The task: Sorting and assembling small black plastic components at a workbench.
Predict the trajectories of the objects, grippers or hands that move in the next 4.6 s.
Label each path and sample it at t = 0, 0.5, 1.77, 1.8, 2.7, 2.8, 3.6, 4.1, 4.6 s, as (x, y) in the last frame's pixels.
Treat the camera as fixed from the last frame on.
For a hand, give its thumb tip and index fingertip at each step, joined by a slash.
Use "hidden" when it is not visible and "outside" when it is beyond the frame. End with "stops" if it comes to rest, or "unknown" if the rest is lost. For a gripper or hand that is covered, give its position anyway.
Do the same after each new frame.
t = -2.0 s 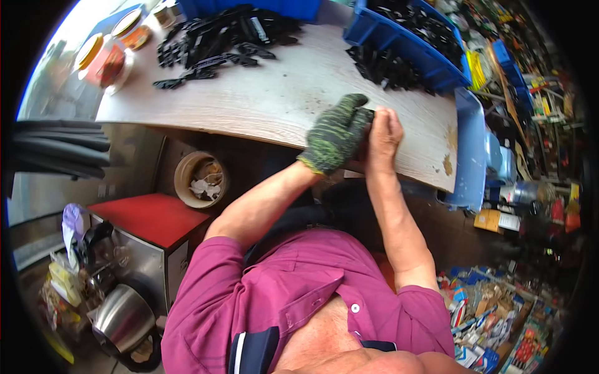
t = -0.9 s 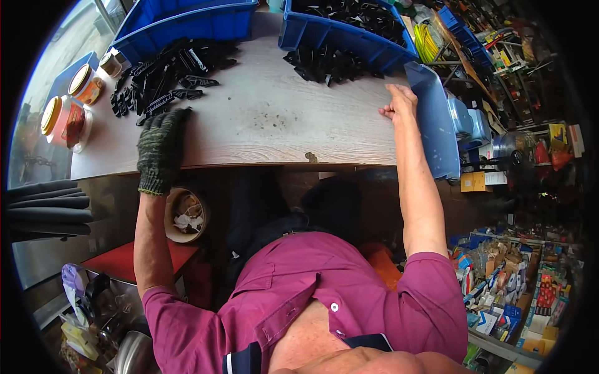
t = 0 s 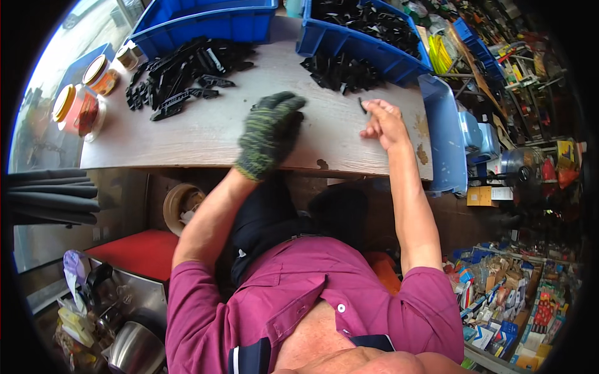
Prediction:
long black plastic part: (274, 104) (271, 103) (337, 125) (338, 125) (425, 121) (432, 121) hidden hidden hidden
small black plastic clip: (362, 106) (326, 115) (344, 120) (345, 120) hidden hidden hidden hidden hidden
small black plastic clip: hidden hidden hidden hidden hidden hidden (339, 115) (324, 115) (325, 118)
left hand: (297, 115)/(304, 100) (322, 113)/(320, 103) (325, 126)/(323, 120) (325, 126)/(324, 121) (319, 128)/(318, 115) (320, 129)/(319, 116) (330, 108)/(330, 96) (317, 105)/(314, 102) (208, 103)/(207, 88)
right hand: (366, 103)/(366, 105) (331, 117)/(326, 115) (355, 111)/(346, 126) (355, 112)/(346, 125) (400, 95)/(399, 104) (369, 90)/(372, 99) (340, 104)/(340, 114) (325, 108)/(321, 111) (329, 104)/(326, 115)

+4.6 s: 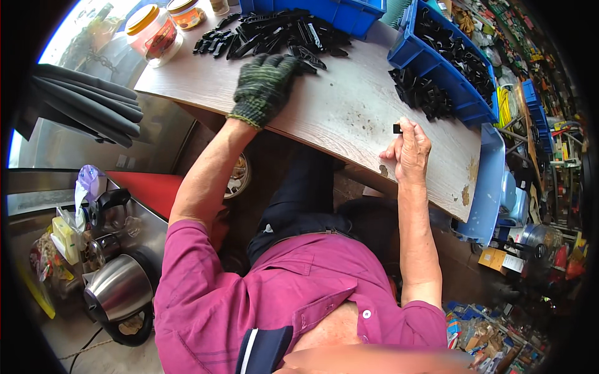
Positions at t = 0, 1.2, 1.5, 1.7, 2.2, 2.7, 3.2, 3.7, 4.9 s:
small black plastic clip: (397, 129) (384, 128) (391, 127) (392, 130) (397, 125) (397, 132) hidden hidden hidden
long black plastic part: hidden (322, 77) (334, 84) (341, 89) (382, 128) (393, 135) (426, 131) hidden hidden
left hand: (293, 73)/(296, 59) (375, 134)/(378, 122) (329, 82)/(334, 63) (328, 92)/(333, 83) (369, 128)/(370, 117) (387, 126)/(388, 116) (378, 100)/(379, 86) (366, 87)/(362, 80) (407, 123)/(406, 115)
right hand: (405, 118)/(398, 127) (392, 121)/(382, 133) (401, 121)/(391, 134) (402, 123)/(396, 138) (409, 121)/(398, 136) (404, 129)/(398, 143) (442, 131)/(431, 141) (442, 119)/(440, 125) (418, 124)/(406, 127)

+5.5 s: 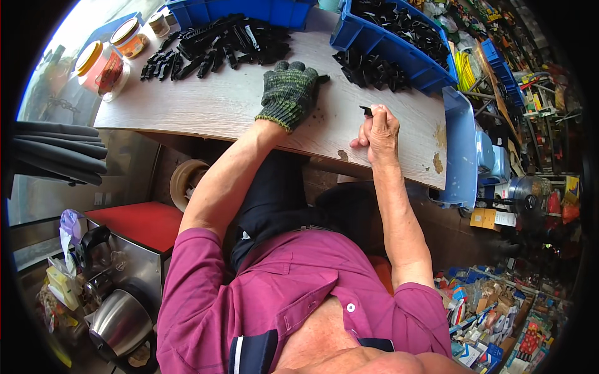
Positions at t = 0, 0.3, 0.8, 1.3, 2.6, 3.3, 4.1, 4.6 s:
long black plastic part: (322, 79) (364, 120) (376, 120) (400, 109) hidden hidden hidden hidden
long black plastic part: hidden hidden hidden hidden hidden (312, 85) (366, 118) (370, 120)
left hand: (319, 85)/(313, 76) (352, 119)/(351, 110) (368, 115)/(367, 102) (342, 76)/(342, 71) (308, 75)/(303, 56) (299, 87)/(302, 81) (354, 112)/(354, 108) (363, 119)/(364, 103)
right hand: (374, 103)/(368, 116) (384, 106)/(374, 117) (383, 113)/(378, 124) (418, 110)/(408, 123) (373, 102)/(365, 116) (379, 103)/(369, 115) (383, 108)/(370, 116) (380, 114)/(375, 127)

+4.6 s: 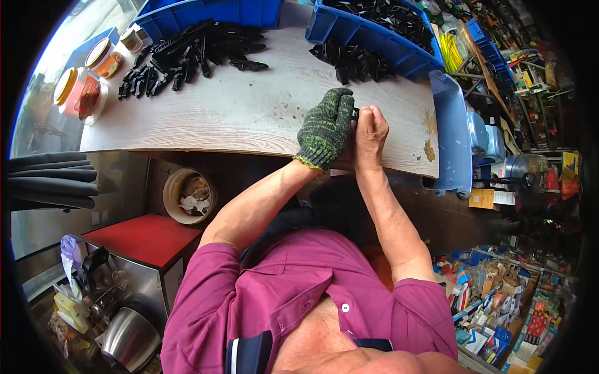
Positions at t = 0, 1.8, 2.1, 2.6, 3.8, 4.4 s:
long black plastic part: (248, 65) (248, 65) (248, 65) (296, 83) (359, 106) (438, 106)
small black plastic clip: hidden (343, 88) (331, 100) (339, 101) hidden hidden
left hand: (347, 114)/(347, 98) (307, 96)/(307, 82) (325, 96)/(324, 90) (284, 88)/(279, 76) (298, 86)/(297, 74) (263, 73)/(268, 61)
right hand: (364, 107)/(360, 121) (346, 77)/(349, 84) (339, 92)/(337, 100) (348, 91)/(345, 107) (377, 100)/(371, 112) (382, 86)/(384, 90)

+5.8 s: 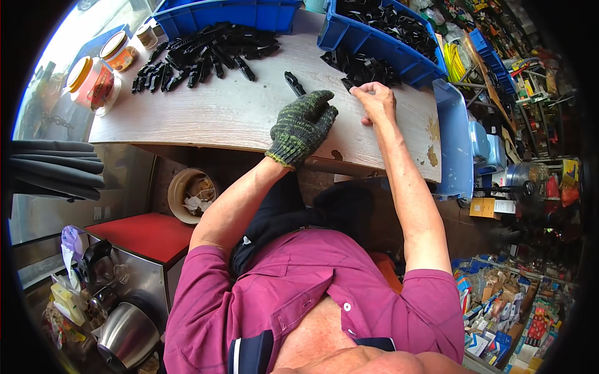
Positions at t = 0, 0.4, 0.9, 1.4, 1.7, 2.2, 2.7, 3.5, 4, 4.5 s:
long black plastic part: (295, 84) (295, 84) (295, 84) (309, 91) (317, 95) (345, 117) (353, 114) (407, 113) (431, 113) hidden
small black plastic clip: (347, 84) (343, 81) (339, 97) (342, 107) (344, 105) (356, 106) hidden hidden hidden hidden
long black plastic part: (244, 68) (244, 68) (244, 68) (244, 68) (244, 68) (244, 68) (244, 68) (244, 68) (262, 73) (281, 78)
left hand: (331, 110)/(329, 96) (332, 119)/(332, 101) (336, 112)/(332, 102) (299, 90)/(304, 75) (303, 93)/(301, 83) (333, 119)/(332, 108) (344, 111)/(342, 102) (343, 129)/(351, 107) (265, 91)/(257, 83) (271, 93)/(282, 80)
right hand: (351, 89)/(359, 91) (342, 86)/(352, 86) (338, 98)/(339, 107) (348, 97)/(344, 113) (351, 97)/(347, 113) (368, 101)/(355, 109) (364, 106)/(357, 121) (361, 110)/(358, 117) (437, 109)/(428, 115) (356, 84)/(360, 85)

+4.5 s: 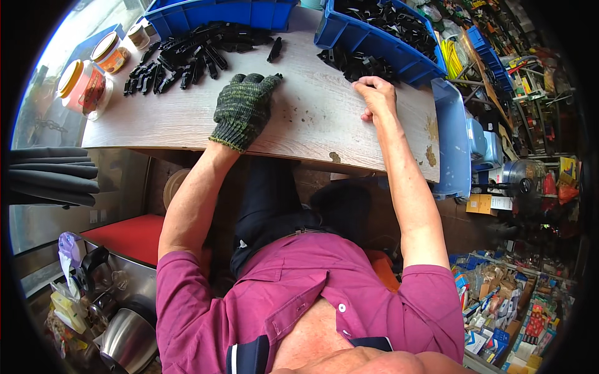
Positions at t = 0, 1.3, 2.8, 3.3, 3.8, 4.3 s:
long black plastic part: (278, 78) hidden (418, 104) hidden hidden hidden
long black plastic part: (274, 50) (274, 50) (272, 39) (294, 72) (297, 74) (301, 75)
left hand: (267, 93)/(278, 79) (303, 87)/(292, 75) (285, 55)/(279, 43) (291, 71)/(288, 55) (304, 74)/(299, 59) (325, 95)/(324, 84)
right hand: (354, 84)/(358, 84) (342, 98)/(339, 113) (437, 103)/(426, 109) (362, 74)/(364, 79) (352, 75)/(358, 74) (363, 82)/(364, 87)

